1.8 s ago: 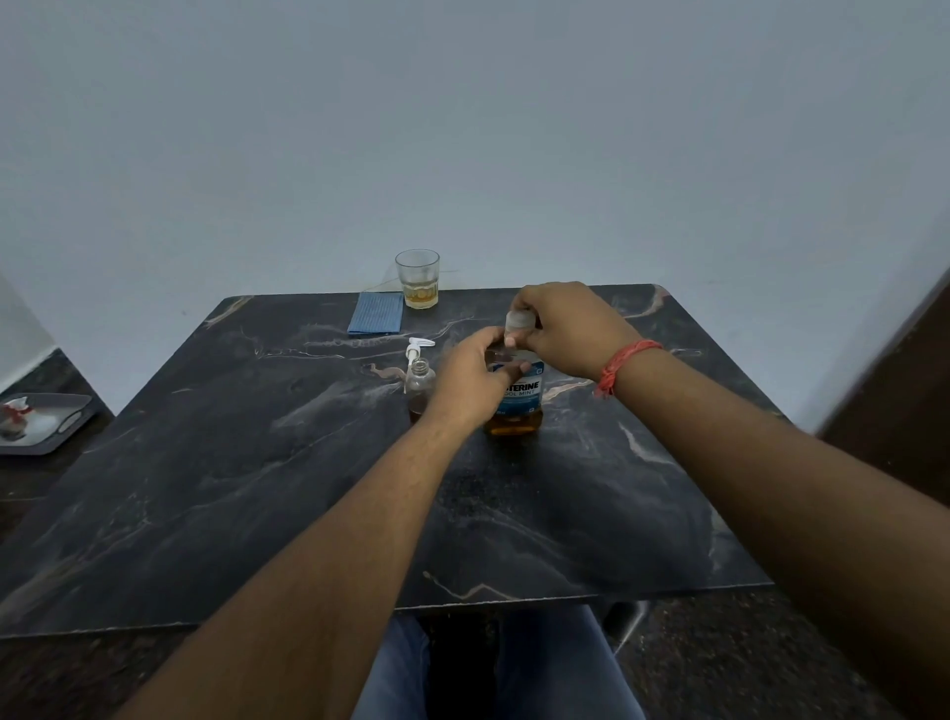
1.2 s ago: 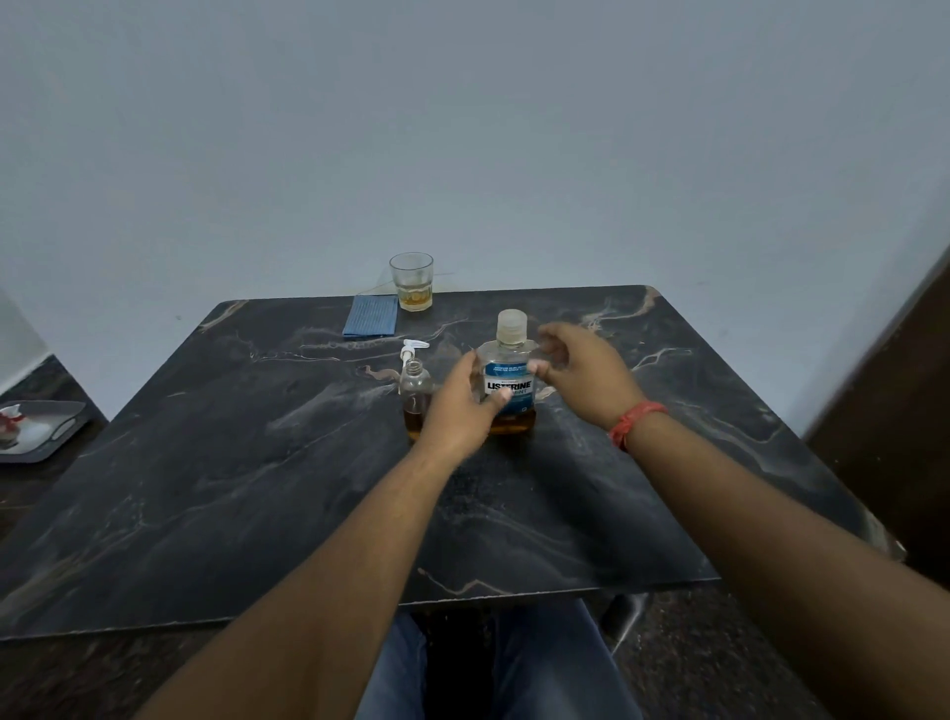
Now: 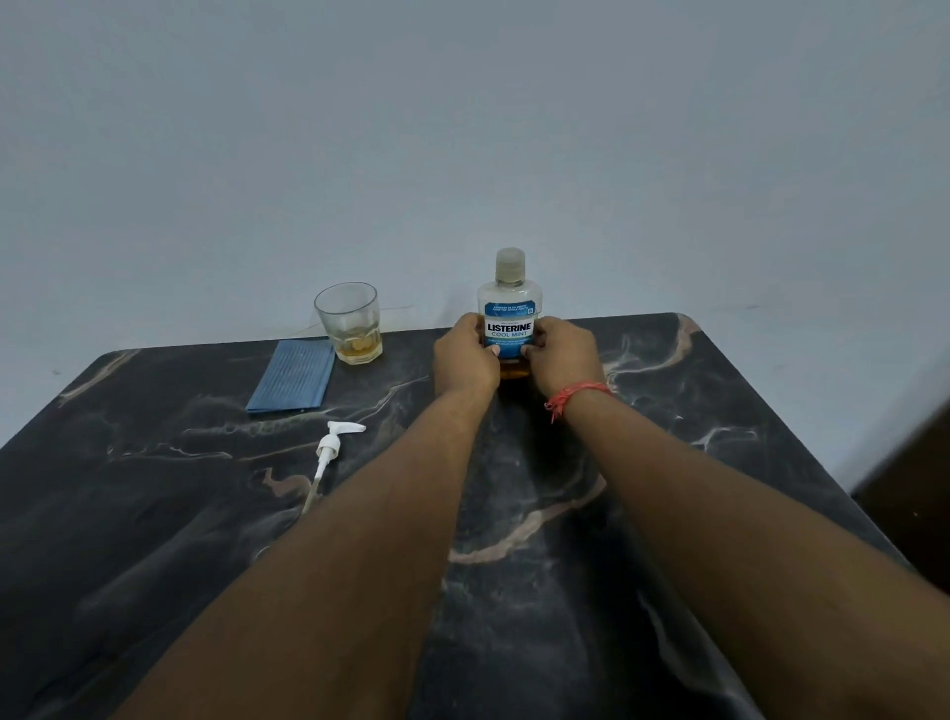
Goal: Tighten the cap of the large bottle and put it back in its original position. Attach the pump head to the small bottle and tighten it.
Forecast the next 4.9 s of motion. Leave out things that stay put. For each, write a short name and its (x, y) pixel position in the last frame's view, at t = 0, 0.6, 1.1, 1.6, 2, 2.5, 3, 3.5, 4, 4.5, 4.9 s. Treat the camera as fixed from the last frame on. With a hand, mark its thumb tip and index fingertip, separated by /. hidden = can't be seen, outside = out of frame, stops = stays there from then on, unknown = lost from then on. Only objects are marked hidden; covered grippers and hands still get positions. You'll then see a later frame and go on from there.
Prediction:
large Listerine bottle: (509, 318) (505, 292) (497, 299) stops
Listerine bottle cap: (511, 264) (505, 241) stops
white pump head: (330, 444) (330, 444) (330, 444) (330, 444) (330, 444) (330, 444) (316, 436) (376, 418) (419, 362) (316, 391) (274, 487)
left hand: (491, 347)/(488, 326) (488, 323)/(481, 303) (506, 301)/(492, 277) (312, 496)/(285, 391) (159, 633)/(156, 542) (233, 563)/(224, 498) (241, 535)/(235, 474) (227, 553)/(227, 486) (279, 641)/(261, 534) (291, 645)/(286, 554) (296, 641)/(289, 553)
right hand: (527, 348)/(526, 330) (518, 323)/(524, 315) (514, 367)/(538, 336) (436, 573)/(481, 501) (387, 587)/(430, 500) (363, 494)/(361, 453) (315, 466)/(320, 453) (374, 442)/(376, 426) (398, 378)/(413, 364) (285, 415)/(300, 387) (248, 526)/(250, 486)

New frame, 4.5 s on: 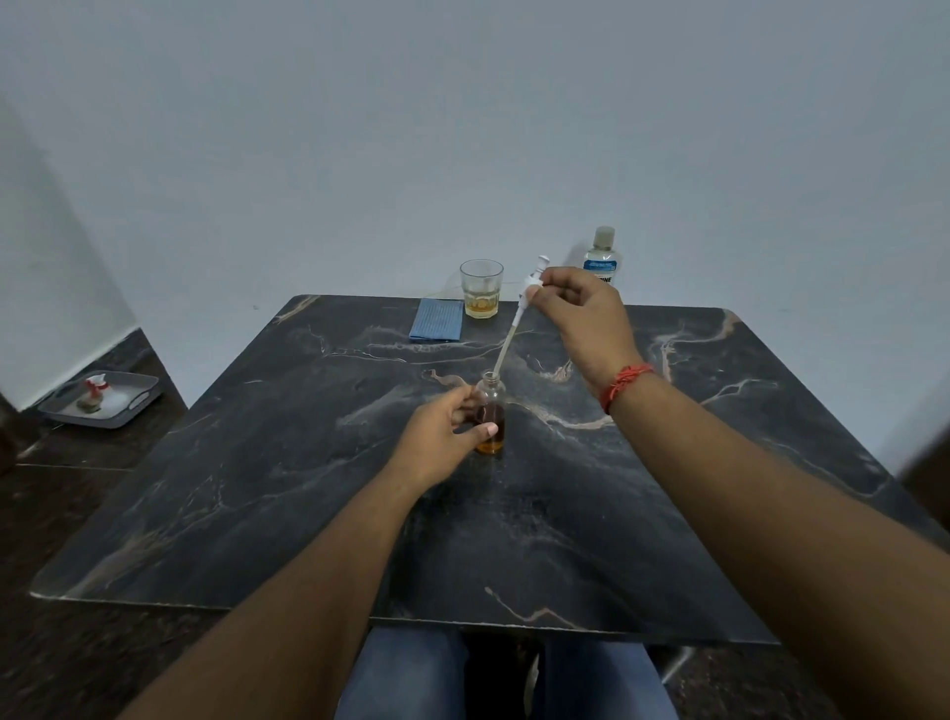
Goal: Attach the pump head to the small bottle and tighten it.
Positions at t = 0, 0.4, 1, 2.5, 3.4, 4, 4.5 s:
white pump head: (533, 285) (498, 338) (491, 366) stops
right hand: (531, 287)/(538, 275) (499, 345)/(496, 329) (489, 380)/(490, 361) (497, 377)/(488, 354) (489, 383)/(484, 359) (487, 381)/(480, 368) (485, 383)/(487, 363)

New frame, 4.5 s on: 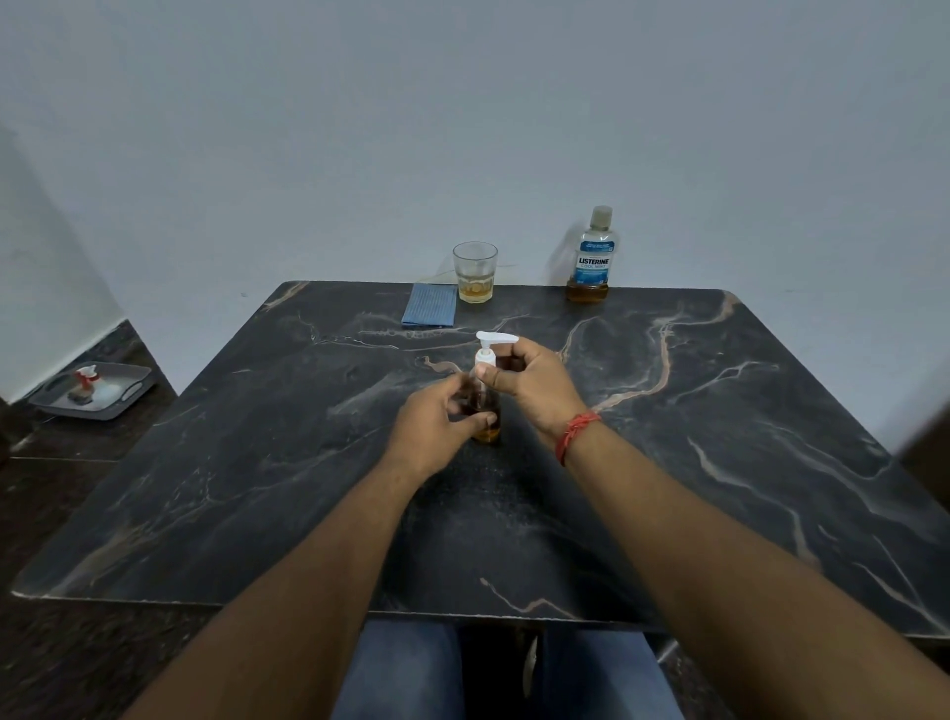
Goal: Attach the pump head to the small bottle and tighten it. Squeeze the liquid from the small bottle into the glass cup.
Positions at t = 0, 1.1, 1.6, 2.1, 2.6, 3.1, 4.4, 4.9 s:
white pump head: (487, 350) (617, 341) (619, 338) (619, 338) (619, 338) (619, 338) (619, 338) (601, 336)
small clear bottle: (485, 405) (610, 392) (605, 378) (605, 378) (605, 378) (605, 378) (605, 378) (593, 388)
glass cup: (475, 272) (475, 272) (475, 272) (475, 272) (475, 272) (473, 276) (482, 386) (481, 385)
left hand: (491, 419)/(483, 376) (598, 402)/(599, 366) (519, 383)/(495, 345) (453, 328)/(426, 304) (468, 278)/(439, 257) (466, 290)/(465, 268) (479, 409)/(449, 362) (498, 412)/(443, 348)
right hand: (478, 370)/(481, 349) (602, 384)/(611, 344) (567, 396)/(587, 370) (492, 328)/(517, 304) (497, 296)/(510, 275) (492, 293)/(480, 275) (579, 395)/(594, 384) (578, 377)/(594, 352)

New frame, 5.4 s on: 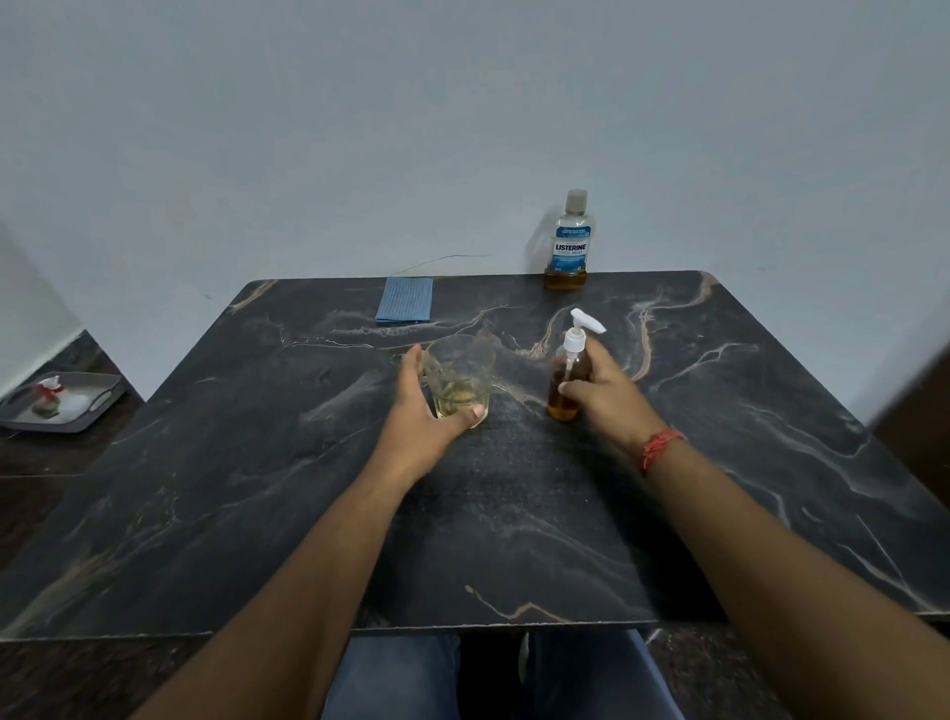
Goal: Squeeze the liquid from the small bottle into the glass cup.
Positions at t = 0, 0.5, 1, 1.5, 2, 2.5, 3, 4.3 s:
white pump head: (576, 333) (550, 325) (523, 330) (496, 342) (497, 349) (493, 350) (494, 344) (565, 322)
small clear bottle: (567, 383) (563, 373) (546, 386) (530, 378) (529, 382) (527, 384) (528, 381) (558, 378)
right hand: (563, 385)/(563, 331) (532, 369)/(568, 346) (517, 351)/(514, 287) (495, 364)/(478, 312) (492, 368)/(475, 324) (491, 368)/(470, 327) (490, 366)/(472, 323) (539, 348)/(551, 311)

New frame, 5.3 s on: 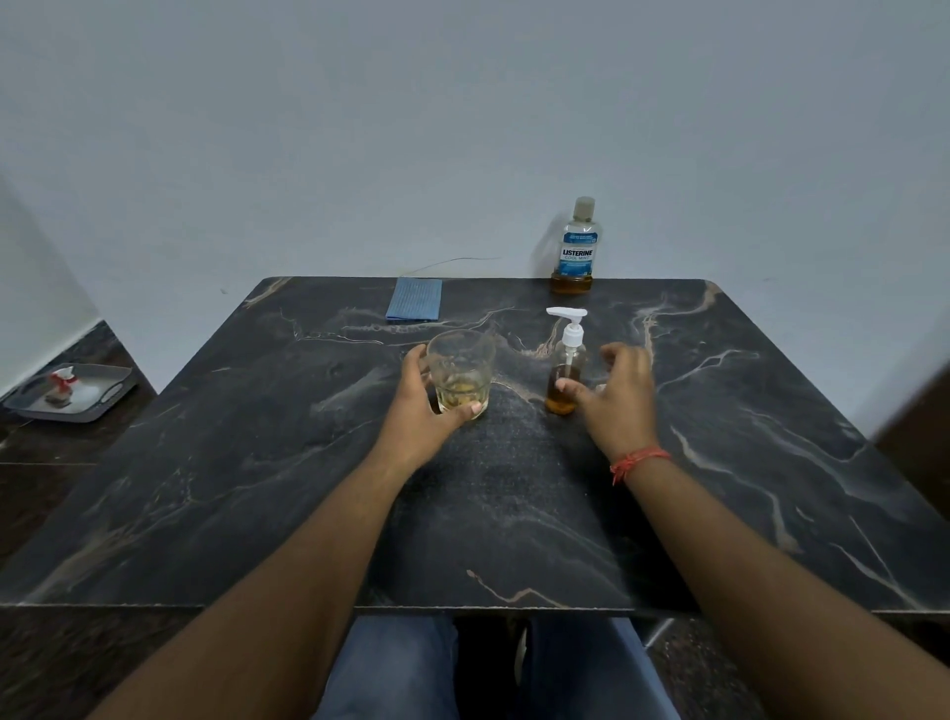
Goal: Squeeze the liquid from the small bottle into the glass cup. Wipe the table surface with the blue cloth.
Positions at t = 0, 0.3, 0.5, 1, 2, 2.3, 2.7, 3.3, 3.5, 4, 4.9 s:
white pump head: (573, 330) (573, 330) (573, 330) (573, 330) (573, 330) (573, 330) (573, 329) (559, 314) (549, 289) (533, 239) (526, 232)
small clear bottle: (564, 379) (564, 379) (564, 379) (564, 379) (564, 379) (564, 379) (564, 362) (553, 366) (544, 332) (530, 273) (523, 267)
glass cup: (462, 374) (463, 375) (466, 373) (475, 310) (471, 270) stops
left hand: (480, 409)/(432, 346) (470, 402)/(434, 346) (462, 397)/(434, 344) (472, 331)/(462, 293) (453, 279)/(440, 263) (456, 331)/(452, 307) (514, 382)/(505, 349) (554, 362)/(552, 337) (543, 330)/(540, 311) (528, 277)/(521, 267) (519, 279)/(514, 271)
right hand: (562, 380)/(600, 351) (502, 394)/(517, 371) (474, 394)/(483, 366) (488, 328)/(489, 315) (468, 315)/(479, 276) (468, 347)/(473, 305) (563, 382)/(558, 376) (557, 371)/(561, 357) (550, 343)/(550, 331) (534, 286)/(534, 282) (526, 285)/(535, 276)

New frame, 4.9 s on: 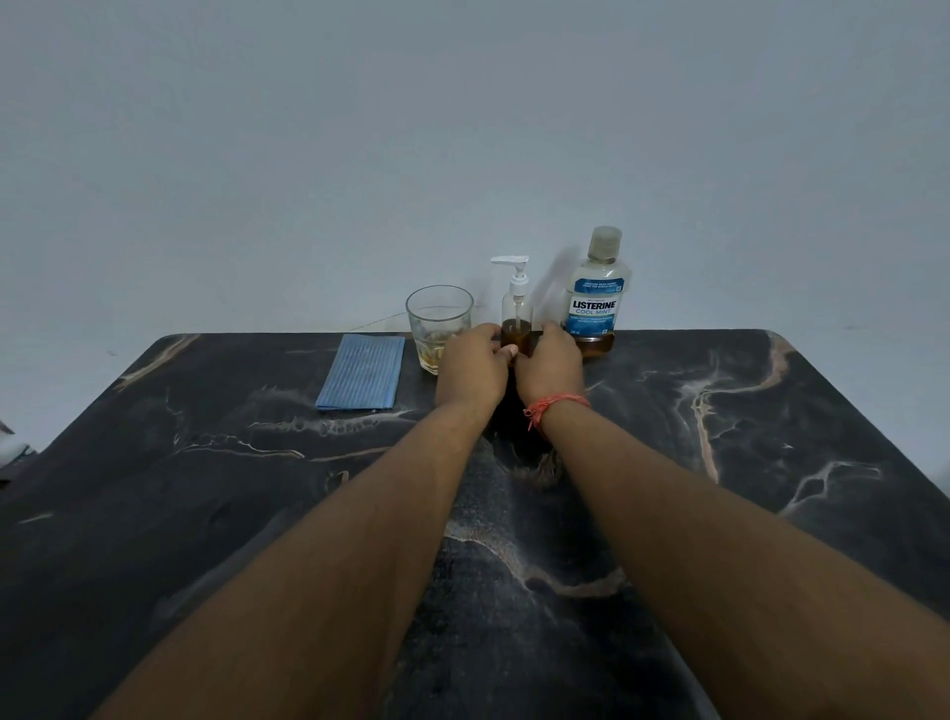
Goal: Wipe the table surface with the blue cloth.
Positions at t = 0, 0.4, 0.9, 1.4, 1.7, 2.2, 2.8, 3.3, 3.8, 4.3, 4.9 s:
blue cloth: (362, 371) (362, 371) (362, 371) (361, 362) (353, 399) outside outside outside outside outside outside
left hand: (510, 345)/(503, 331) (458, 379)/(448, 377) (335, 421)/(306, 368) (293, 412)/(270, 367) (282, 433)/(261, 383) (235, 558)/(208, 476) outside/(112, 620) outside outside outside/(139, 706) outside/(231, 683)
right hand: (521, 351)/(533, 337) (483, 392)/(499, 372) (370, 420)/(377, 382) (343, 406)/(336, 381) (356, 461)/(330, 425) outside/(305, 692) outside outside outside outside outside

